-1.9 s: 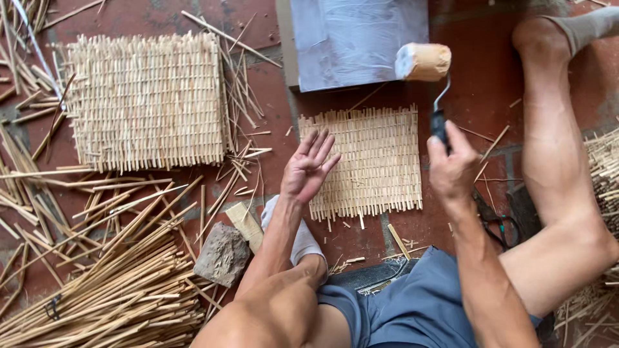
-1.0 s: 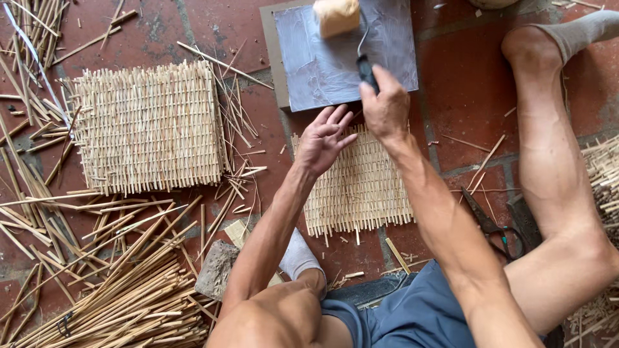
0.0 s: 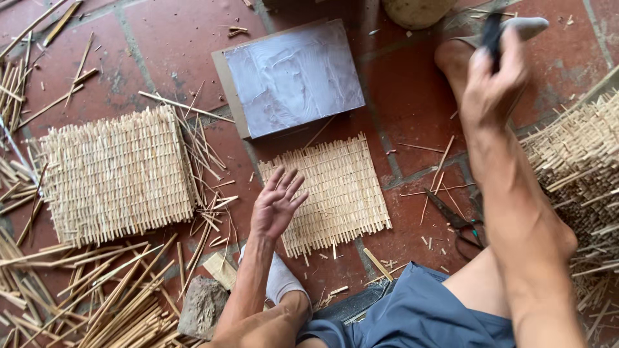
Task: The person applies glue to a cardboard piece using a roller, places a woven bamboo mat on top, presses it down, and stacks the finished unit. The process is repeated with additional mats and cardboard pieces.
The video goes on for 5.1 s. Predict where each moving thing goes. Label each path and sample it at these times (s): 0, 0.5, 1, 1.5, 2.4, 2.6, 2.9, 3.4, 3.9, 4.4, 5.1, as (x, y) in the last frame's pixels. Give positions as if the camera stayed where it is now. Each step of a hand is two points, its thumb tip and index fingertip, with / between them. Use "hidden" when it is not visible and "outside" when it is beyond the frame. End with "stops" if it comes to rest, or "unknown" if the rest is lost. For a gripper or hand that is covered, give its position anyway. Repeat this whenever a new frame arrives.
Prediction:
cardboard sheet: (294, 78) (294, 78) (294, 78) (294, 78) (294, 147) (291, 155) (325, 187) (327, 204) (324, 202) (326, 203) (323, 191)
left hand: (282, 191)/(280, 165) (219, 167)/(224, 159) (215, 90)/(224, 97) (213, 83)/(221, 112) (187, 141)/(215, 136) (185, 164)/(224, 157) (220, 195)/(233, 195) (270, 232)/(259, 209) (272, 232)/(265, 208) (263, 225)/(268, 204) (283, 228)/(272, 209)

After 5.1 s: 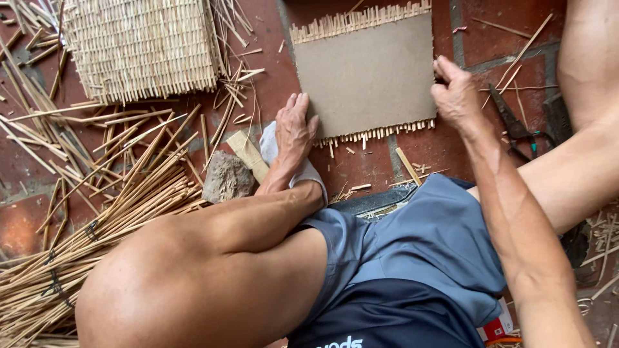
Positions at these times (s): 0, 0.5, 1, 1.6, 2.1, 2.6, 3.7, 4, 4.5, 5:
cardboard sheet: (366, 77) (370, 78) (374, 81) (367, 90) (405, 98) (441, 53) hidden hidden hidden hidden
woven bamboo mat: (362, 23) (362, 23) (369, 22) (365, 42) (413, 21) (453, 26) outside outside outside outside
left hand: (314, 119)/(304, 95) (318, 119)/(308, 97) (322, 122)/(311, 98) (299, 115)/(296, 98) (323, 128)/(331, 110) (303, 75)/(305, 62) unknown
right hand: (441, 88)/(443, 54) (430, 86)/(439, 58) (435, 72)/(446, 61) (447, 94)/(449, 81) (474, 89)/(472, 78) (541, 61)/(535, 62) outside outside outside outside

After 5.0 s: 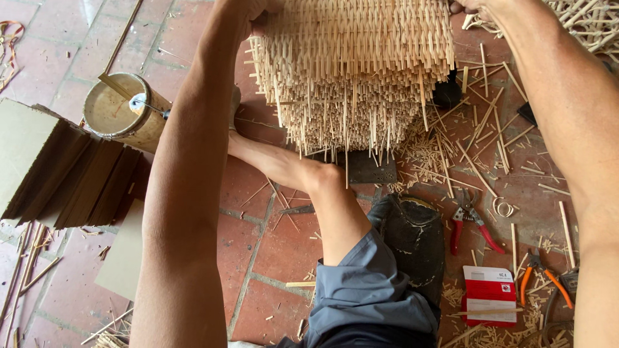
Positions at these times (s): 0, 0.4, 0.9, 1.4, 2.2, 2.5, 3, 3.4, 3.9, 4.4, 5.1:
woven bamboo mat: (358, 29) (365, 27) (354, 38) (357, 34) (361, 25) (364, 22) (365, 35) (366, 45) (369, 41) (340, 22) hidden
left hand: outside/(281, 3) (280, 3)/(280, 7) (281, 5)/(282, 11) (285, 2)/(287, 9) outside outside (376, 21)/outside unknown
right hand: outside/(448, 6) outside/(455, 12) outside/(462, 12) outside/(457, 11) outside outside unknown

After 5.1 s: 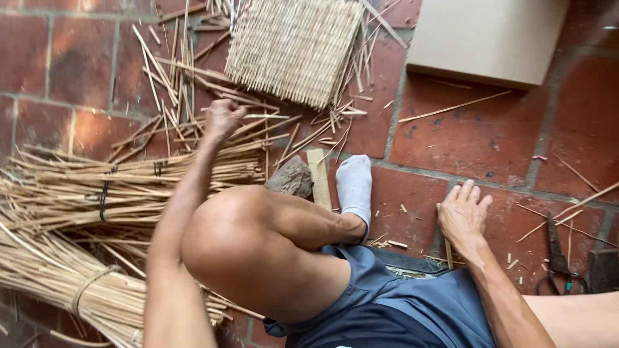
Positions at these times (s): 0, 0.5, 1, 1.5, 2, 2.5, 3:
woven bamboo mat: (293, 46) (293, 46) (291, 41) (325, 27) (448, 169) (435, 165) (433, 162)
short flat bamboo stick: (449, 253) (449, 253) (449, 253) (449, 253) (449, 253) (449, 253) (489, 227)
left hand: (247, 109)/(241, 116) (229, 58)/(234, 51) (239, 35)/(223, 23) (272, 18)/(274, 6) (380, 139)/(391, 142) (383, 171)/(398, 162) (443, 201)/(465, 177)
right hand: (439, 205)/(460, 187) (436, 217)/(451, 210) (432, 216)/(447, 211) (438, 199)/(443, 196) (553, 193)/(535, 166) (498, 249)/(494, 234) (478, 241)/(479, 238)

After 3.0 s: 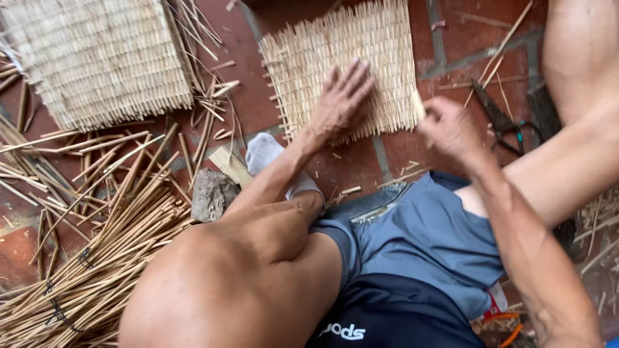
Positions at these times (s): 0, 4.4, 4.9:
woven bamboo mat: (340, 70) (355, 80) (343, 85)
short flat bamboo stick: (419, 108) (291, 28) (424, 50)
left hand: (370, 104)/(376, 68) (384, 116)/(383, 74) (338, 86)/(345, 64)
right hand: (418, 126)/(419, 122) outside/(296, 10) (426, 48)/(434, 50)

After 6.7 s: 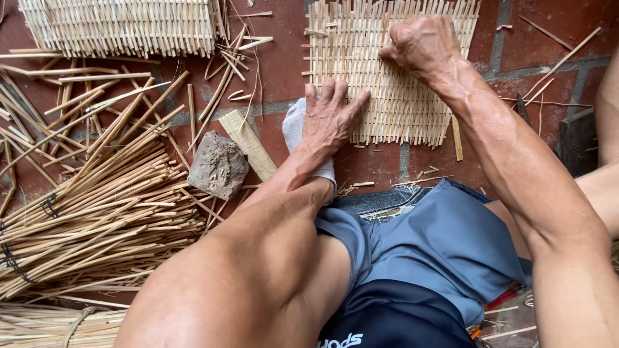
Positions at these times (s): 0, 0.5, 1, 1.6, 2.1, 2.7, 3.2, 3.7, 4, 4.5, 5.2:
thin bamboo strip: hidden hidden hidden hidden (388, 30) (394, 5) (390, 12) outside outside outside hidden
left hand: (356, 110)/(366, 90) (355, 109)/(366, 89) (356, 108)/(367, 88) (354, 106)/(366, 87) (354, 107)/(363, 87) (388, 24)/outside (381, 29)/(397, 1) outside (298, 41)/(294, 41) (289, 31)/(280, 31) (201, 42)/(200, 58)
right hand: (376, 50)/(407, 46) (377, 19)/(393, 38) (388, 18)/(390, 22) (399, 14)/(401, 8) (391, 13)/(385, 18) (402, 0)/outside outside outside (450, 92)/(449, 82) (436, 94)/(430, 89) (433, 83)/(428, 85)

